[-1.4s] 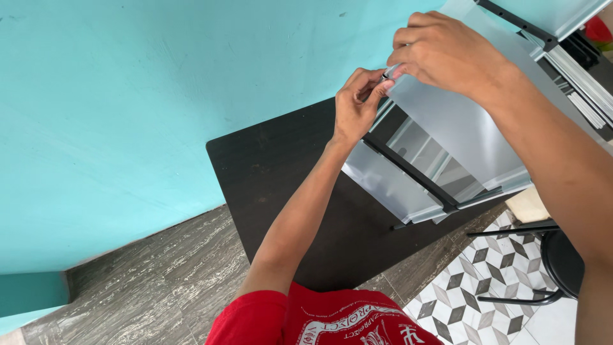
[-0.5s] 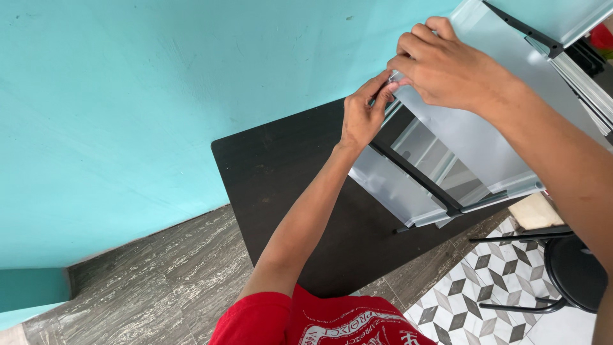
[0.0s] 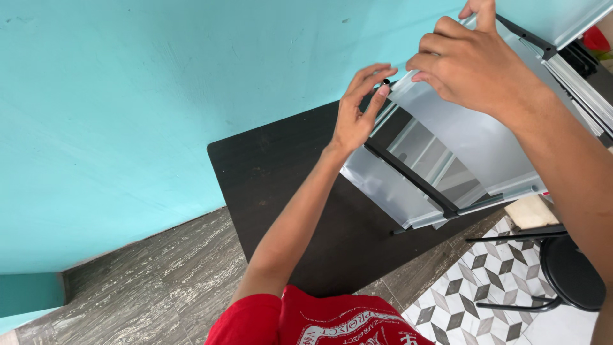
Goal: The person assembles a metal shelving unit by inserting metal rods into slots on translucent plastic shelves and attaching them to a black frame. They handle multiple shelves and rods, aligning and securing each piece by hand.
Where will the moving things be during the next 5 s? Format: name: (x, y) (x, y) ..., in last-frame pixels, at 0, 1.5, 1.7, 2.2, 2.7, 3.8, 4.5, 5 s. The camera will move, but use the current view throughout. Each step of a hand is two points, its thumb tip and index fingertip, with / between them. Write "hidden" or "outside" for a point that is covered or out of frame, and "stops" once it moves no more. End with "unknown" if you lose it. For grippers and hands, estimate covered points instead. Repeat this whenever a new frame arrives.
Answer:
translucent plastic side panel: (474, 129) (491, 121) (490, 121) (486, 120) (482, 118) (482, 121) (487, 134) (492, 133)
left hand: (387, 88)/(394, 74) (405, 92)/(397, 70) (405, 96)/(392, 72) (398, 90)/(393, 75) (396, 91)/(390, 73) (392, 88)/(390, 83) (390, 91)/(387, 89) (398, 94)/(393, 92)
right hand: (422, 77)/(417, 68) (438, 45)/(460, 28) (440, 45)/(462, 31) (438, 39)/(457, 27) (431, 37)/(450, 24) (429, 58)/(435, 40) (412, 76)/(403, 81) (413, 79)/(406, 83)

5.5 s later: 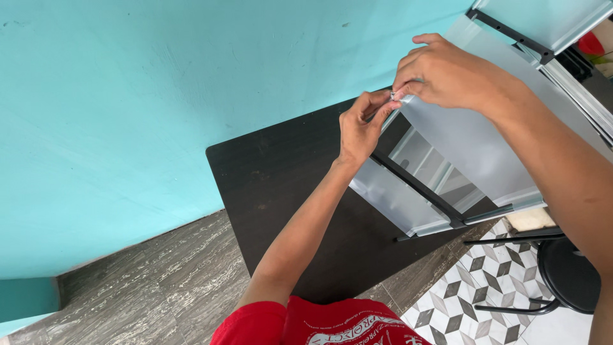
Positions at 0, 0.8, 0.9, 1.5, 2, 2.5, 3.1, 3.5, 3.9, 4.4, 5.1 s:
translucent plastic side panel: (487, 142) (484, 123) (488, 122) (482, 128) (484, 125) (480, 124) (485, 127) (484, 130) (486, 130) (480, 134) (475, 129)
left hand: (395, 102)/(386, 95) (393, 101)/(390, 95) (394, 102)/(391, 89) (393, 97)/(397, 86) (392, 98)/(395, 89) (393, 95)/(400, 88) (387, 96)/(398, 88) (388, 91)/(400, 87) (394, 96)/(405, 93) (397, 104)/(398, 90) (386, 96)/(393, 93)
right hand: (405, 91)/(403, 96) (428, 58)/(442, 42) (430, 62)/(434, 52) (424, 62)/(420, 56) (426, 66)/(431, 58) (430, 58)/(434, 54) (429, 66)/(430, 60) (423, 73)/(424, 67) (435, 59)/(437, 55) (427, 62)/(430, 60) (417, 66)/(423, 63)

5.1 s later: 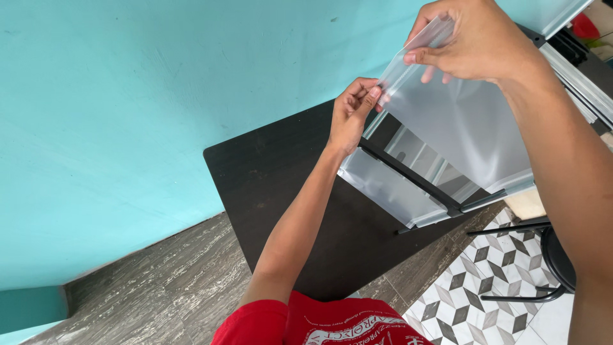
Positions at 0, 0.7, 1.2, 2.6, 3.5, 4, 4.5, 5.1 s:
left hand: (379, 89)/(385, 85) (374, 89)/(382, 81) (372, 83)/(381, 80) (383, 92)/(380, 83) (378, 90)/(377, 86) (364, 84)/(388, 80) (369, 86)/(387, 80) (375, 86)/(377, 79)
right hand: (407, 56)/(413, 52) (407, 50)/(409, 49) (405, 50)/(409, 53) (403, 57)/(414, 55) (406, 55)/(419, 55) (413, 53)/(425, 47) (408, 49)/(418, 48) (408, 50)/(414, 45)

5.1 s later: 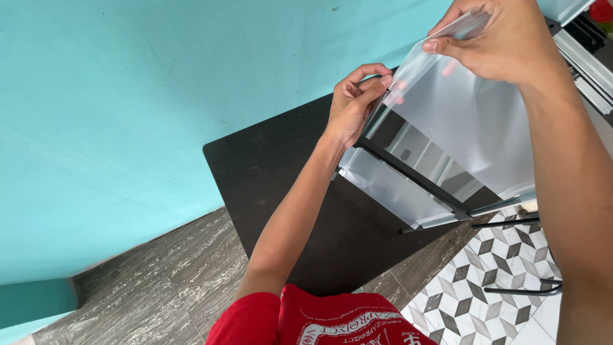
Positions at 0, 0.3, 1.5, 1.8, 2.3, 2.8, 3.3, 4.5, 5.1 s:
translucent plastic side panel: (484, 117) (485, 119) (491, 110) (492, 105) (504, 120) (570, 135) outside outside (604, 164)
left hand: (388, 80)/(391, 72) (385, 77)/(387, 70) (387, 84)/(387, 70) (384, 84)/(387, 70) (382, 80)/(383, 80) (389, 87)/(391, 78) (386, 86)/(396, 83) (412, 118)/(409, 102) (374, 162)/(370, 140)
right hand: (425, 42)/(432, 37) (424, 41)/(430, 39) (413, 44)/(418, 44) (412, 39)/(420, 40) (403, 47)/(417, 46) (411, 59)/(418, 45) (590, 145)/outside (527, 200)/(521, 197) (388, 172)/(401, 148)

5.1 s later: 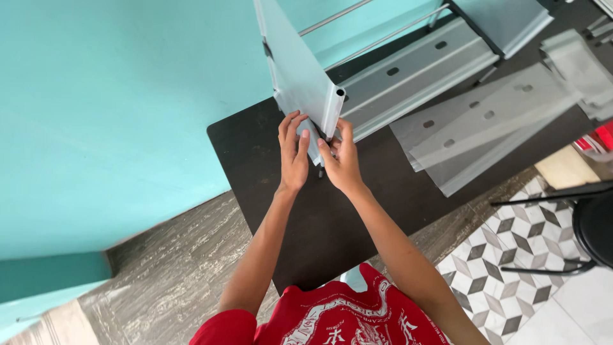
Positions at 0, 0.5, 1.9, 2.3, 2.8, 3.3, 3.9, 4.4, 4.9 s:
translucent plastic side panel: (299, 67) (277, 115) (236, 108) (235, 107) (224, 98) (236, 87) stops
left hand: (307, 133)/(302, 114) (284, 130)/(286, 121) (275, 81)/(268, 79) (263, 83)/(267, 81) (255, 85)/(261, 88) (271, 184)/(262, 166) (284, 184)/(267, 172) (378, 237)/(379, 231) (458, 239)/(462, 237)
right hand: (320, 141)/(330, 120) (300, 157)/(303, 146) (274, 65)/(267, 65) (276, 75)/(276, 71) (270, 90)/(263, 80) (362, 140)/(365, 119) (364, 151)/(366, 125) (439, 242)/(434, 232) (525, 250)/(517, 242)

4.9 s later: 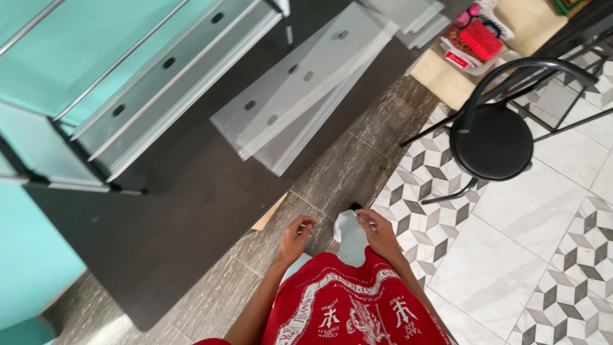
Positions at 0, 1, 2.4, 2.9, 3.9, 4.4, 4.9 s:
long metal rod: hidden outside outside outside (361, 176) (311, 191) (269, 191)
left hand: (310, 226)/(315, 223) (385, 133)/(388, 131) (430, 39)/(420, 29) (407, 61)/(396, 58) (274, 245)/(282, 238) (268, 255)/(272, 246) (189, 303)/(195, 296)
right hand: (362, 219)/(357, 212) (427, 139)/(421, 136) outside (427, 49)/(429, 55) (358, 181)/(359, 177) (312, 199)/(308, 194) (301, 152)/(298, 144)

